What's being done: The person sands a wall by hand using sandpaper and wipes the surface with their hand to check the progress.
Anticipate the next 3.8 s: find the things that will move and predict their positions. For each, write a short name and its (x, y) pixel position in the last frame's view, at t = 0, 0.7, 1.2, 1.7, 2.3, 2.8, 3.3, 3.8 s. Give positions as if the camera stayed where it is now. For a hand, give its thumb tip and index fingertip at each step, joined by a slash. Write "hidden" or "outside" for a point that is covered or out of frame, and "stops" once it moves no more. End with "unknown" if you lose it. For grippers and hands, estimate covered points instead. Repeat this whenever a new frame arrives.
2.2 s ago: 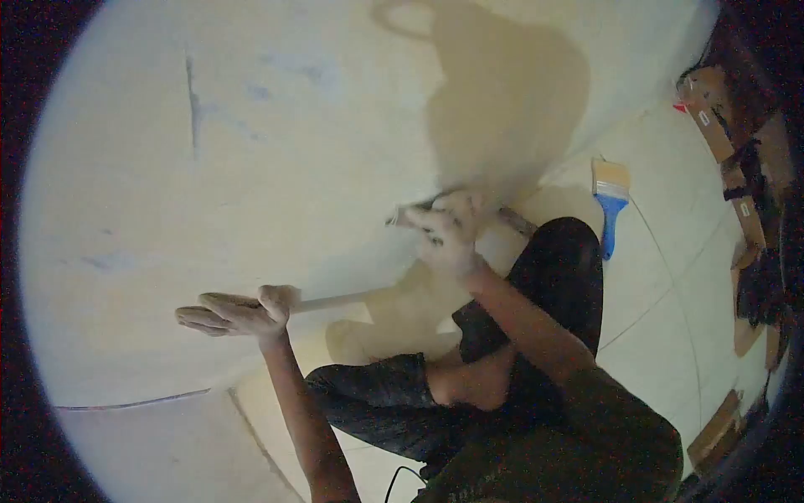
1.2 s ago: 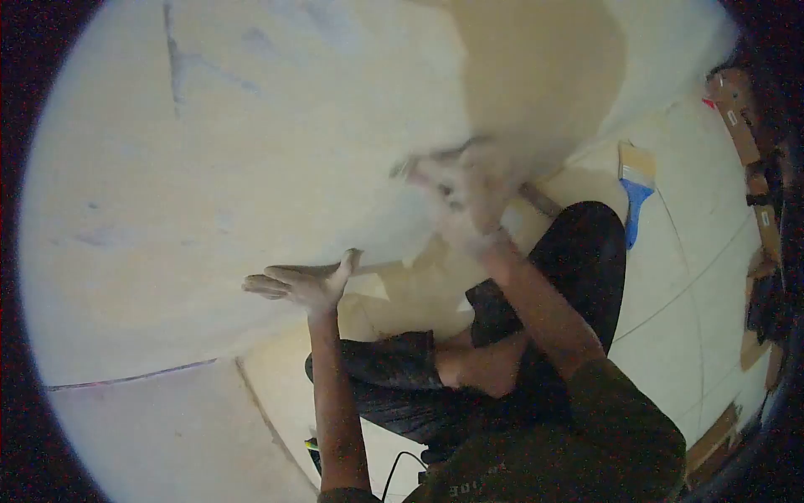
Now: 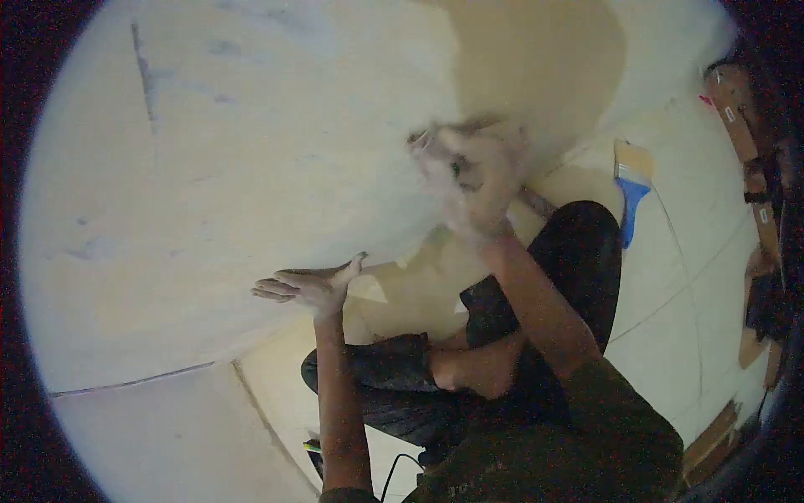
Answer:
folded reddish-brown sandpaper: (433, 140) (425, 191) (437, 155) (442, 146) (435, 159) (446, 120) (414, 173) (430, 118)
left hand: (362, 257)/(273, 274) (364, 255)/(281, 270) (375, 256)/(326, 250) (384, 255)/(335, 251) (384, 256)/(334, 254) (383, 256)/(332, 254) (430, 301)/(389, 265) (311, 267)/(327, 247)
right hand: (426, 171)/(433, 160) (422, 189)/(440, 190) (433, 156)/(443, 157) (444, 142)/(444, 156) (456, 139)/(468, 157) (444, 116)/(456, 133) (419, 156)/(439, 158) (410, 129)/(431, 138)

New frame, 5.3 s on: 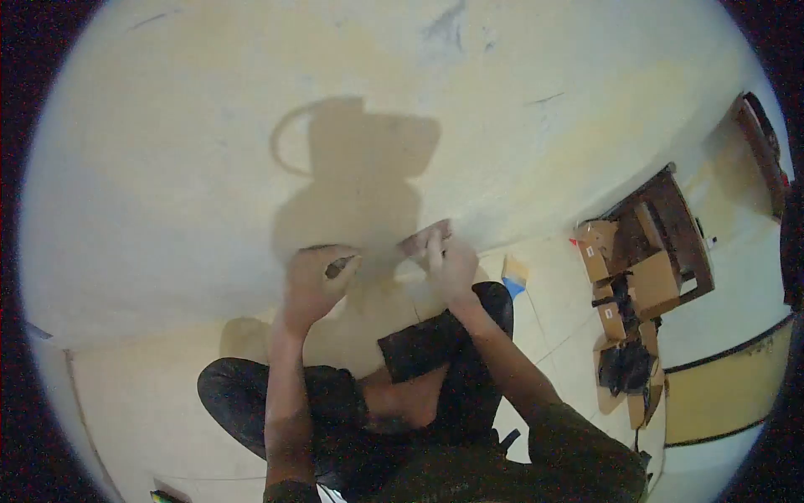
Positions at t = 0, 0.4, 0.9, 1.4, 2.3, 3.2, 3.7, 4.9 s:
folded reddish-brown sandpaper: (425, 239) (423, 244) (444, 220) (435, 242) (438, 214) (428, 221) (464, 213) (484, 219)
right hand: (440, 224)/(436, 238) (433, 231)/(434, 245) (447, 220)/(441, 233) (444, 234)/(439, 246) (442, 212)/(443, 227) (426, 225)/(433, 238) (469, 207)/(460, 225) (493, 207)/(497, 213)

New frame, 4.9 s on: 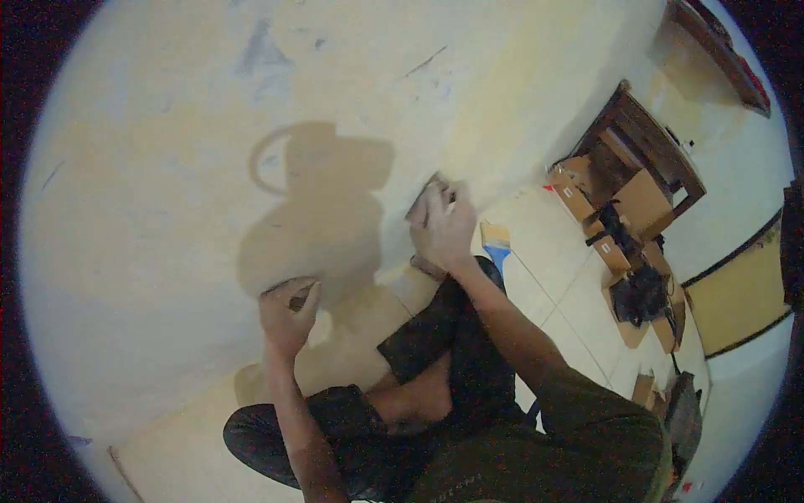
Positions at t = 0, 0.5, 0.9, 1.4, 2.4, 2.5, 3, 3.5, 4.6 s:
folded reddish-brown sandpaper: (427, 200) (402, 216) (425, 193) (424, 193) (409, 208) (410, 204) (413, 201) (422, 191) (411, 203)
right hand: (431, 186)/(440, 190) (415, 191)/(426, 197) (422, 185)/(427, 193) (421, 189)/(425, 197) (411, 197)/(418, 204) (416, 190)/(424, 199) (416, 188)/(421, 193) (413, 192)/(418, 191) (397, 207)/(408, 206)

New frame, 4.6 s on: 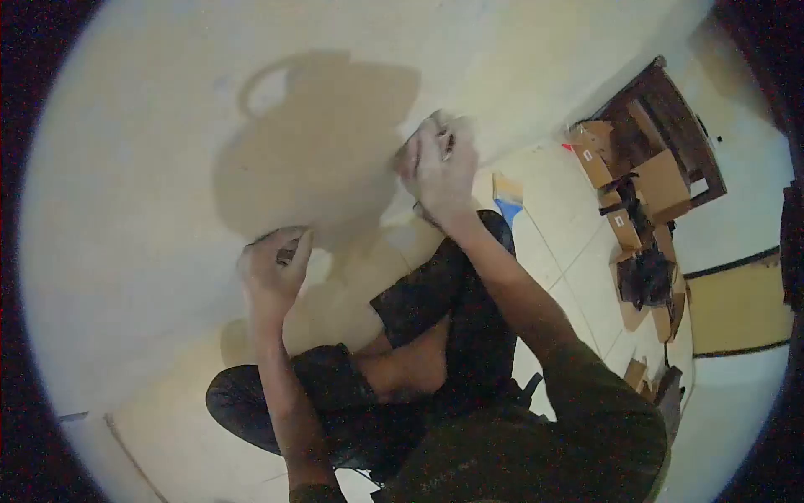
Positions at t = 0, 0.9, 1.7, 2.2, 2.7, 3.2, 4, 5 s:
folded reddish-brown sandpaper: (421, 145) (396, 175) (376, 187) (375, 180) (399, 162) (399, 170) (405, 159) (381, 186)
right hand: (403, 148)/(416, 147) (402, 145)/(414, 156) (385, 152)/(392, 157) (381, 159)/(392, 163) (394, 153)/(401, 159) (386, 169)/(391, 167) (410, 145)/(414, 148) (384, 170)/(395, 173)

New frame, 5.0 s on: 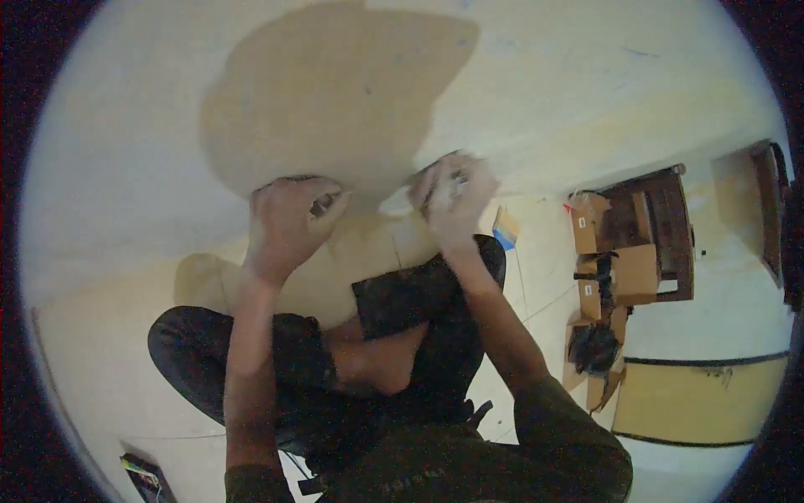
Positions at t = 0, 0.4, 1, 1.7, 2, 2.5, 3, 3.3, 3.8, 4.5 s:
folded reddish-brown sandpaper: (435, 180) (439, 181) (450, 170) (423, 184) (450, 168) (437, 171) (434, 169) (434, 165) (427, 169) (427, 180)
right hand: (446, 166)/(452, 174) (452, 161)/(454, 171) (440, 168)/(442, 171) (422, 180)/(430, 174) (429, 178)/(437, 166) (429, 180)/(434, 175) (429, 174)/(438, 170) (425, 177)/(434, 174) (420, 174)/(429, 166) (422, 169)/(429, 175)

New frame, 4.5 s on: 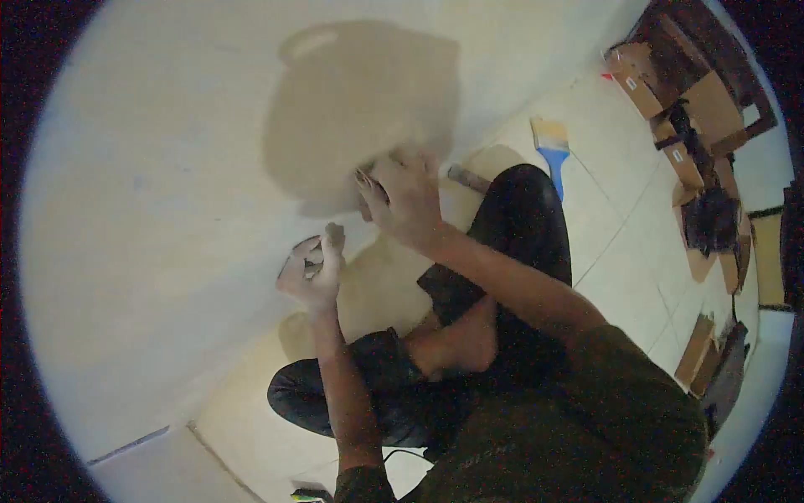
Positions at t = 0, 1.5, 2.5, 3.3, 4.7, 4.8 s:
folded reddish-brown sandpaper: (369, 186) (359, 182) (360, 199) (352, 208) (341, 191) (365, 200)
left hand: (326, 237)/(317, 236) (327, 241)/(323, 241) (322, 238)/(316, 241) (322, 241)/(315, 244) (324, 241)/(315, 251) (321, 241)/(312, 252)
right hand: (357, 181)/(369, 179) (356, 193)/(362, 185) (351, 194)/(364, 193) (345, 203)/(352, 198) (337, 185)/(346, 184) (355, 184)/(367, 181)

